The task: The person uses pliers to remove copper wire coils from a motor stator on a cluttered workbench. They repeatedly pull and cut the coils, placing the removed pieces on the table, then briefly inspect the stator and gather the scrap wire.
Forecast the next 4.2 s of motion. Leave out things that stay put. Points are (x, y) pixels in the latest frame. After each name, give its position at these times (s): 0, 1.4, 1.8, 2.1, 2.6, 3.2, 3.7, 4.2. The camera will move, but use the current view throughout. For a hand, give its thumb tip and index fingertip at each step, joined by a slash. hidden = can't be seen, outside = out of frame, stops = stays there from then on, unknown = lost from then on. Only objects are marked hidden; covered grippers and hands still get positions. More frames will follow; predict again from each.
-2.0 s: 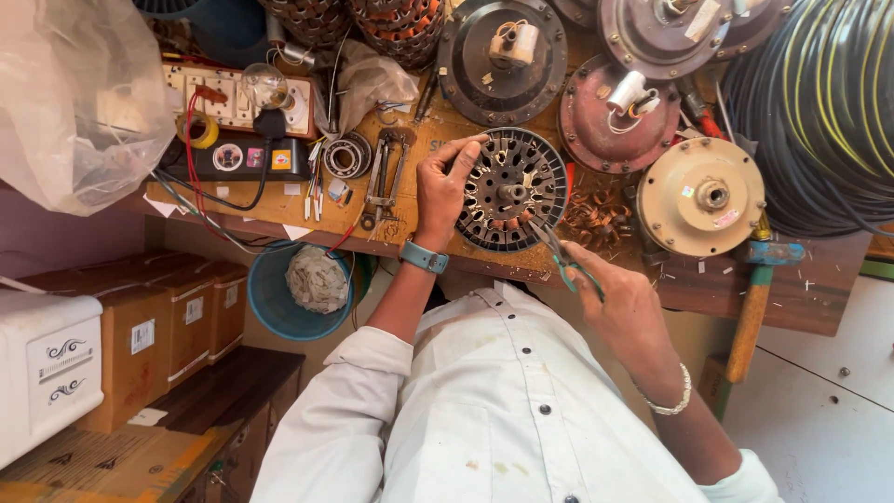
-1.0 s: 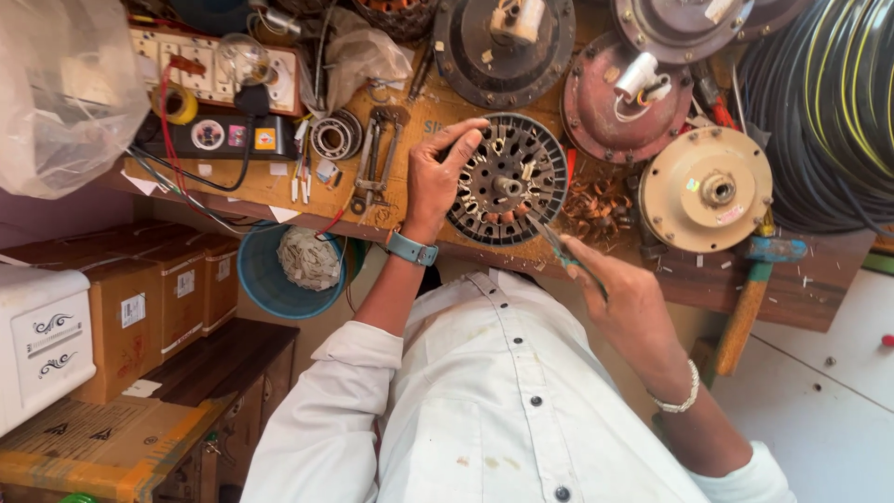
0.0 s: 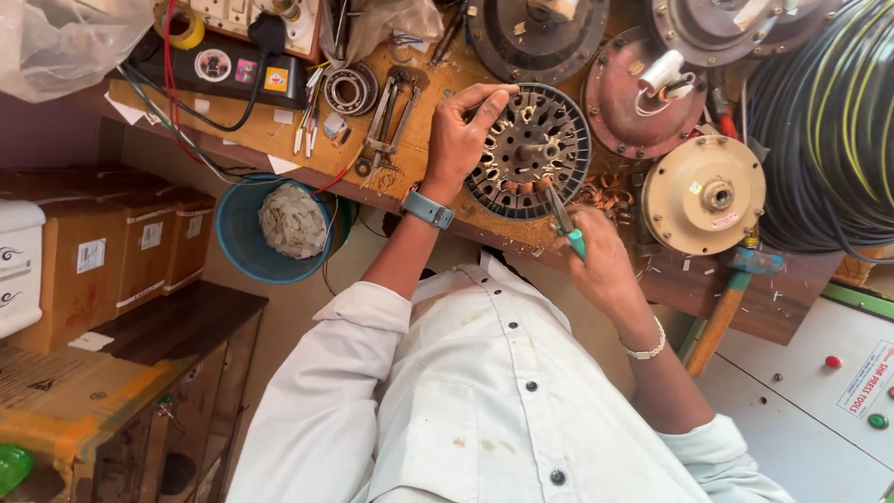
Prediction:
green-handled pliers: (567, 226) (648, 250) (589, 243) (583, 258) (574, 252) (557, 234) (563, 255) (621, 255)
small copper wire coil: (527, 187) (527, 187) (527, 187) (527, 187) (551, 194) (550, 193) (558, 232) hidden
left hand: (505, 92)/(514, 88) (488, 92)/(479, 62) (491, 102)/(497, 102) (495, 100)/(493, 103) (504, 107)/(518, 99) (501, 104)/(513, 99) (486, 104)/(494, 95) (486, 110)/(488, 81)
right hand: (567, 243)/(564, 231) (653, 256)/(662, 243) (588, 260)/(608, 225) (573, 261)/(582, 221) (558, 249)/(570, 214) (549, 235)/(557, 226) (551, 242)/(561, 234) (623, 256)/(633, 251)

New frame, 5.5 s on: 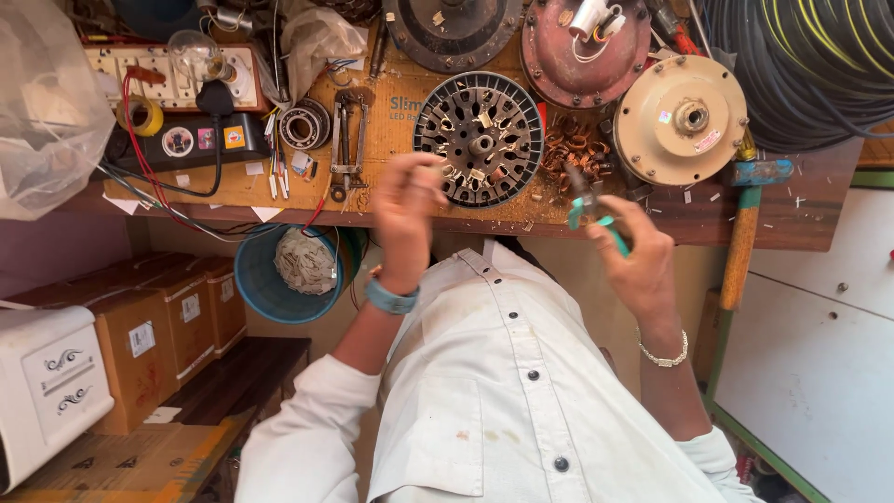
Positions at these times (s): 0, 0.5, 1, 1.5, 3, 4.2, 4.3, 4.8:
green-handled pliers: (590, 211) (524, 220) (520, 201) (516, 207) (601, 183) (645, 231) stops
slotted metal motor stator with shaft: (479, 138) (479, 138) (484, 133) (481, 138) (467, 139) (491, 147) (489, 153) (520, 165)
left hand: (429, 169)/(438, 165) (424, 93)/(421, 89) (441, 87)/(442, 79) (439, 93)/(443, 82) (412, 200)/(418, 211) (484, 131)/(472, 128) (472, 129)/(473, 129) (447, 146)/(482, 148)
right hand: (587, 224)/(603, 194) (530, 234)/(530, 196) (520, 223)/(532, 179) (524, 212)/(524, 196) (593, 198)/(603, 184) (691, 205)/(693, 200) (690, 191)/(685, 183) (570, 212)/(561, 77)

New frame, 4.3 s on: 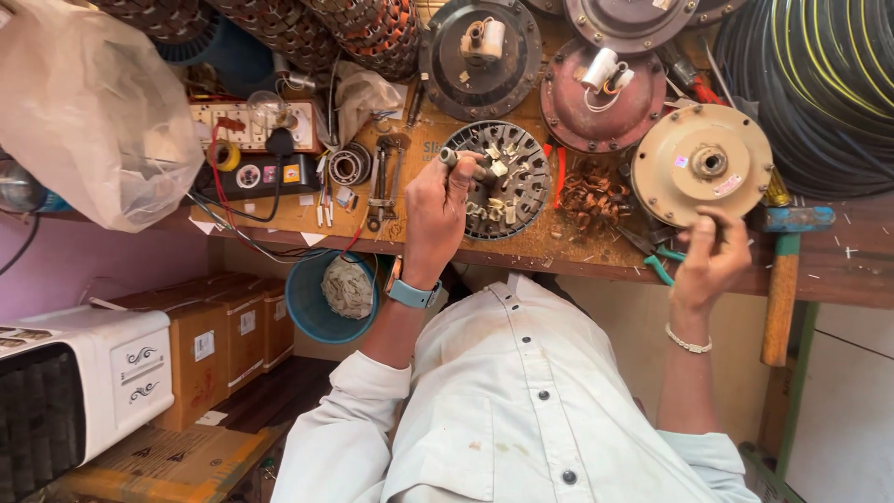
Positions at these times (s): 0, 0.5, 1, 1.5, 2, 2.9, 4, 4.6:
slotted metal motor stator with shaft: (492, 183) (520, 194) (537, 180) (485, 182) (473, 180) stops
left hand: (469, 162)/(476, 162) (450, 177)/(485, 179) (463, 192)/(458, 142) (468, 218)/(449, 172) (463, 199)/(443, 155) (461, 198)/(455, 157) (442, 175)/(445, 168) (480, 226)/(450, 186)
right hand: (697, 221)/(694, 214) (547, 234)/(551, 116) (509, 251)/(555, 132) (466, 227)/(464, 141) (488, 197)/(485, 162) (481, 209)/(473, 170) (492, 218)/(487, 178) (499, 220)/(490, 205)

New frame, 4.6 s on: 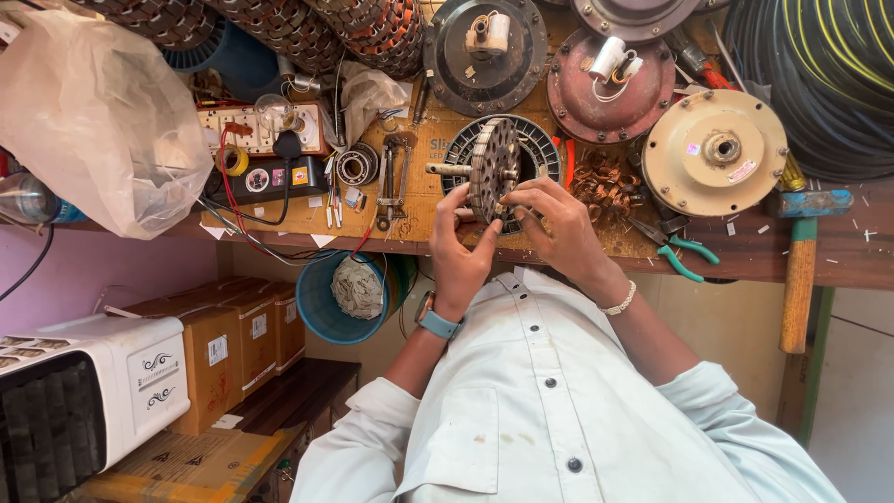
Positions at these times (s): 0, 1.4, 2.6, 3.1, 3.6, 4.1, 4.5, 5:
left hand: (499, 219)/(469, 180) (477, 215)/(425, 171) (490, 219)/(454, 182) (482, 211)/(456, 176) (475, 211)/(411, 168) (475, 212)/(421, 170) (489, 214)/(472, 180) (498, 217)/(479, 180)
right hand: (518, 213)/(509, 197) (510, 187)/(498, 181) (503, 189)/(502, 171) (517, 190)/(515, 172) (516, 182)/(510, 172) (481, 185)/(480, 169) (495, 185)/(493, 169) (507, 185)/(504, 178)

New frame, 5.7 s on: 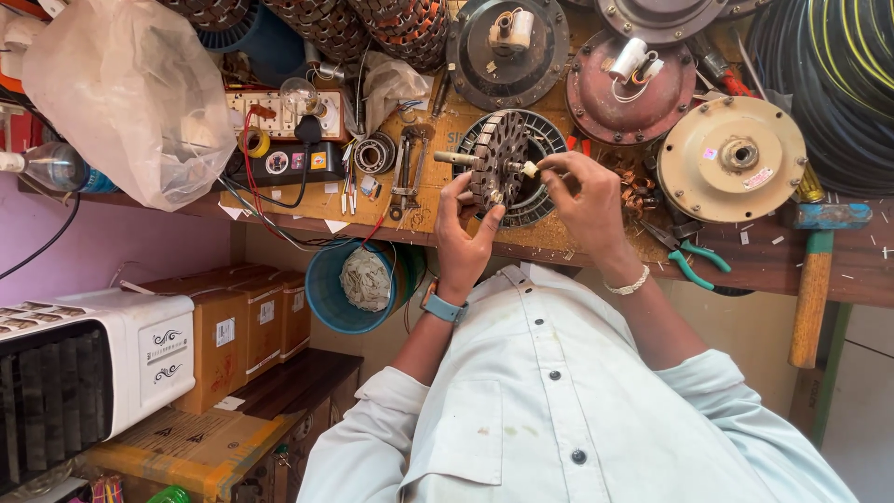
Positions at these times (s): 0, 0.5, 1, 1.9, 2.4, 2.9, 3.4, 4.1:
left hand: (505, 208)/(471, 171) (483, 193)/(474, 164) (471, 186)/(472, 160) (466, 188)/(469, 180) (495, 209)/(471, 178) (502, 201)/(484, 159) (499, 208)/(480, 160) (499, 212)/(481, 162)
right hand: (545, 175)/(542, 164) (557, 175)/(540, 162) (506, 207)/(494, 177) (593, 212)/(580, 197) (558, 202)/(542, 190) (543, 187)/(532, 177) (500, 185)/(507, 166) (510, 190)/(504, 176)

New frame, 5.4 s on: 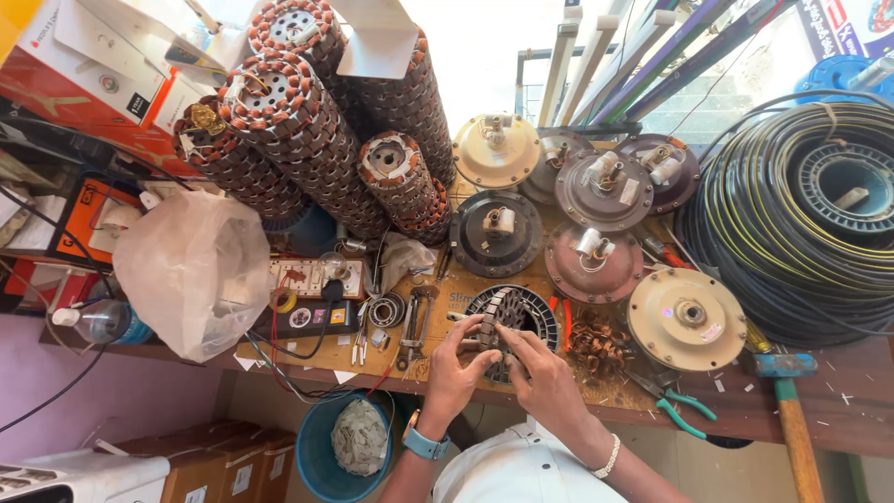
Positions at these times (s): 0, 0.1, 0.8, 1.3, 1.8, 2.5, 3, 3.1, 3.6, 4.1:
left hand: (500, 353)/(485, 316) (498, 352)/(484, 317) (474, 324)/(480, 314) (483, 322)/(487, 320) (473, 314)/(478, 310) (509, 355)/(489, 324) (504, 340)/(483, 307) (504, 342)/(484, 308) (491, 319)/(493, 310) (494, 343)/(482, 322)
right hand: (510, 363)/(500, 325) (509, 364)/(499, 324) (501, 383)/(499, 322) (506, 382)/(503, 324) (564, 359)/(555, 345) (523, 337)/(519, 321) (507, 317)/(508, 308) (511, 321)/(506, 310) (529, 347)/(520, 316) (550, 341)/(540, 330)

